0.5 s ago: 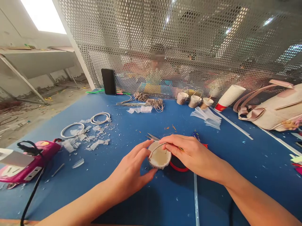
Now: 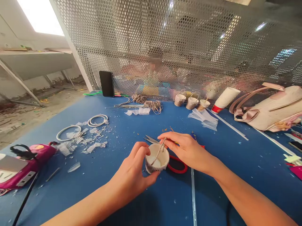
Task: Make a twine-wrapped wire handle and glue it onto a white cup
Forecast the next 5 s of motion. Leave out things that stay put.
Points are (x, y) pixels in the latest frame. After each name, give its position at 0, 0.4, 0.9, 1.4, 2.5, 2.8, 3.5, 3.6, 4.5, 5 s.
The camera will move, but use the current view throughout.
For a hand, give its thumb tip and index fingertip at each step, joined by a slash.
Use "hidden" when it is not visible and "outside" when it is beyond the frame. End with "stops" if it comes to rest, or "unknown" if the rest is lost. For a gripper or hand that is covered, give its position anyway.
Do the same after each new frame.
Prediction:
small white cup: (157, 159) (157, 158) (152, 145) stops
twine-wrapped wire handle: (162, 145) (162, 144) (162, 145) (161, 142) (138, 115) (137, 113) (152, 120) (153, 120) (154, 124) (143, 119)
red and yellow scissors: (173, 160) (173, 160) (173, 160) (173, 160) (173, 160) (173, 160) (173, 160) (173, 160) (173, 160) (170, 153)
left hand: (154, 168)/(151, 159) (154, 169)/(152, 154) (148, 155)/(151, 147) (159, 146)/(161, 147) (127, 127)/(126, 129) (127, 127)/(128, 126) (144, 138)/(145, 140) (145, 138)/(146, 142) (146, 137)/(145, 139) (145, 139)/(143, 143)
right hand: (165, 142)/(156, 141) (162, 140)/(154, 140) (162, 139)/(154, 139) (162, 138)/(154, 138) (168, 147)/(164, 144) (171, 145)/(166, 144) (160, 145)/(159, 138) (161, 145)/(159, 138) (172, 156)/(167, 156) (173, 155)/(169, 156)

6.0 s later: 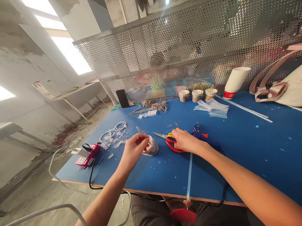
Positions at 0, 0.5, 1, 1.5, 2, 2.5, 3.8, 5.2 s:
small white cup: (151, 147) (157, 149) (156, 146) (152, 147) (146, 148) (142, 150) (140, 148) (140, 148)
twine-wrapped wire handle: (138, 128) (148, 129) (147, 126) (151, 129) (153, 146) (144, 133) (135, 138) (140, 138)
red and yellow scissors: (170, 139) (161, 138) (161, 138) (160, 138) (155, 137) (153, 137) (159, 154) (162, 153)
left hand: (150, 139)/(150, 140) (155, 144)/(155, 148) (152, 141)/(152, 140) (148, 146)/(151, 146) (140, 158)/(146, 160) (143, 146)/(146, 150) (140, 136)/(138, 137) (145, 136)/(145, 137)
right hand: (178, 143)/(173, 140) (154, 142)/(163, 136) (157, 143)/(163, 137) (157, 143)/(162, 138) (155, 143)/(159, 137) (151, 140)/(157, 135) (154, 159)/(156, 147) (156, 154)/(157, 149)

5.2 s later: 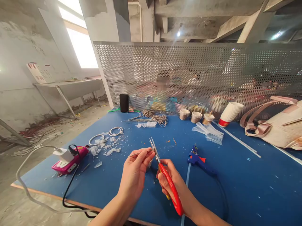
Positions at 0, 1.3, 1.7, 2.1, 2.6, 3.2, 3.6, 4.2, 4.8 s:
twine-wrapped wire handle: (142, 150) (143, 157) (145, 153) (147, 153) (147, 153) (147, 156) (149, 156) (142, 152) (149, 145)
red and yellow scissors: (165, 173) (175, 168) (172, 184) (171, 183) (170, 184) (171, 184) (176, 185) (175, 158) (172, 166)
left hand: (148, 149)/(147, 151) (149, 154)/(146, 156) (148, 151)/(147, 154) (152, 151)/(150, 153) (151, 152)/(149, 154) (154, 154)/(150, 157) (156, 155)/(151, 157) (151, 154)/(148, 157) (153, 155)/(150, 160)
right hand: (158, 172)/(156, 165) (166, 164)/(164, 158) (161, 179)/(159, 173) (160, 178)/(158, 172) (158, 180)/(157, 175) (161, 175)/(159, 178) (161, 172)/(161, 176) (172, 159)/(173, 153) (162, 152)/(159, 149)

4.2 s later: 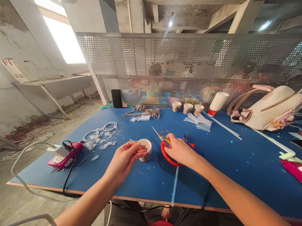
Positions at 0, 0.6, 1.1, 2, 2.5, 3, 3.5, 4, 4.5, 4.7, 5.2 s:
twine-wrapped wire handle: (134, 142) (142, 135) (156, 133) (168, 136) (175, 135) (174, 135) (151, 136) (150, 132) (135, 119) (130, 121) (91, 155)
red and yellow scissors: (165, 144) (162, 151) (162, 151) (162, 151) (162, 151) (162, 151) (162, 151) (162, 151) (162, 151) (163, 143) (137, 179)
left hand: (143, 143)/(141, 146) (145, 144)/(144, 149) (140, 142)/(142, 137) (158, 156)/(151, 140) (145, 149)/(148, 146) (143, 150)/(145, 146) (145, 141)/(147, 143) (146, 140)/(146, 142) (141, 135)/(138, 137) (136, 136)/(133, 140) (111, 162)/(108, 167)
right hand: (164, 147)/(165, 142) (155, 142)/(152, 139) (148, 133)/(147, 135) (156, 130)/(155, 131) (162, 136)/(160, 138) (161, 135)/(160, 135) (145, 138)/(141, 139) (145, 135)/(143, 134) (172, 153)/(168, 151) (173, 152)/(168, 146) (142, 192)/(144, 181)

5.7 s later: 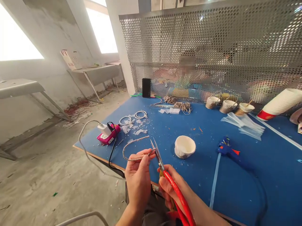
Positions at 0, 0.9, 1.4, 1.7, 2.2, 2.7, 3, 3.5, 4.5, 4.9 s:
twine-wrapped wire handle: (128, 144) (138, 144) (140, 138) (142, 137) (120, 115) (160, 109) (189, 115) (180, 114) (188, 120) (190, 119)
red and yellow scissors: (168, 178) (173, 177) (172, 176) (172, 175) (185, 175) (210, 129) (196, 132) stops
left hand: (146, 155)/(145, 160) (149, 154)/(149, 154) (151, 152)/(151, 152) (150, 151)/(150, 151) (131, 133)/(128, 134) (163, 126)/(160, 126) (186, 126)/(183, 127) (181, 125)/(178, 126) (185, 131)/(183, 132) (183, 133)/(182, 133)
right hand: (160, 175)/(158, 175) (160, 167)/(164, 179) (160, 161)/(161, 175) (159, 158)/(160, 172) (175, 181)/(177, 162) (201, 132)/(203, 123) (194, 135)/(191, 128) (178, 125)/(177, 123) (160, 114)/(161, 117) (208, 134)/(205, 138)

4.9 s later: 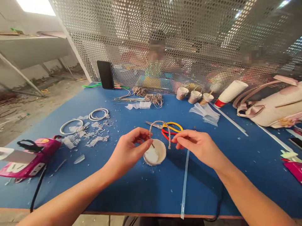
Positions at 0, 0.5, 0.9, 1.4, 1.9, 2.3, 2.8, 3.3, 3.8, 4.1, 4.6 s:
twine-wrapped wire handle: (159, 122) (156, 118) (153, 116) (154, 119) (143, 113) (135, 120) (136, 119) (139, 117) stops
blue hot glue gun: (199, 150) (199, 150) (198, 141) (218, 136) (191, 148) (181, 160) (175, 168) (175, 168) stops
left hand: (151, 141)/(151, 140) (154, 140)/(148, 139) (151, 137)/(146, 136) (151, 138)/(147, 137) (148, 133)/(142, 134) (148, 131)/(142, 134) (150, 134)/(143, 136) (152, 135)/(145, 138) stops
right hand: (178, 137)/(176, 141) (211, 147)/(206, 148) (202, 149)/(197, 139) (208, 144)/(206, 133) (183, 156)/(181, 155) (183, 165)/(176, 156) (176, 171)/(171, 169) (178, 170)/(173, 173) (178, 171)/(174, 173) (177, 172)/(174, 174) (178, 171)/(176, 176)

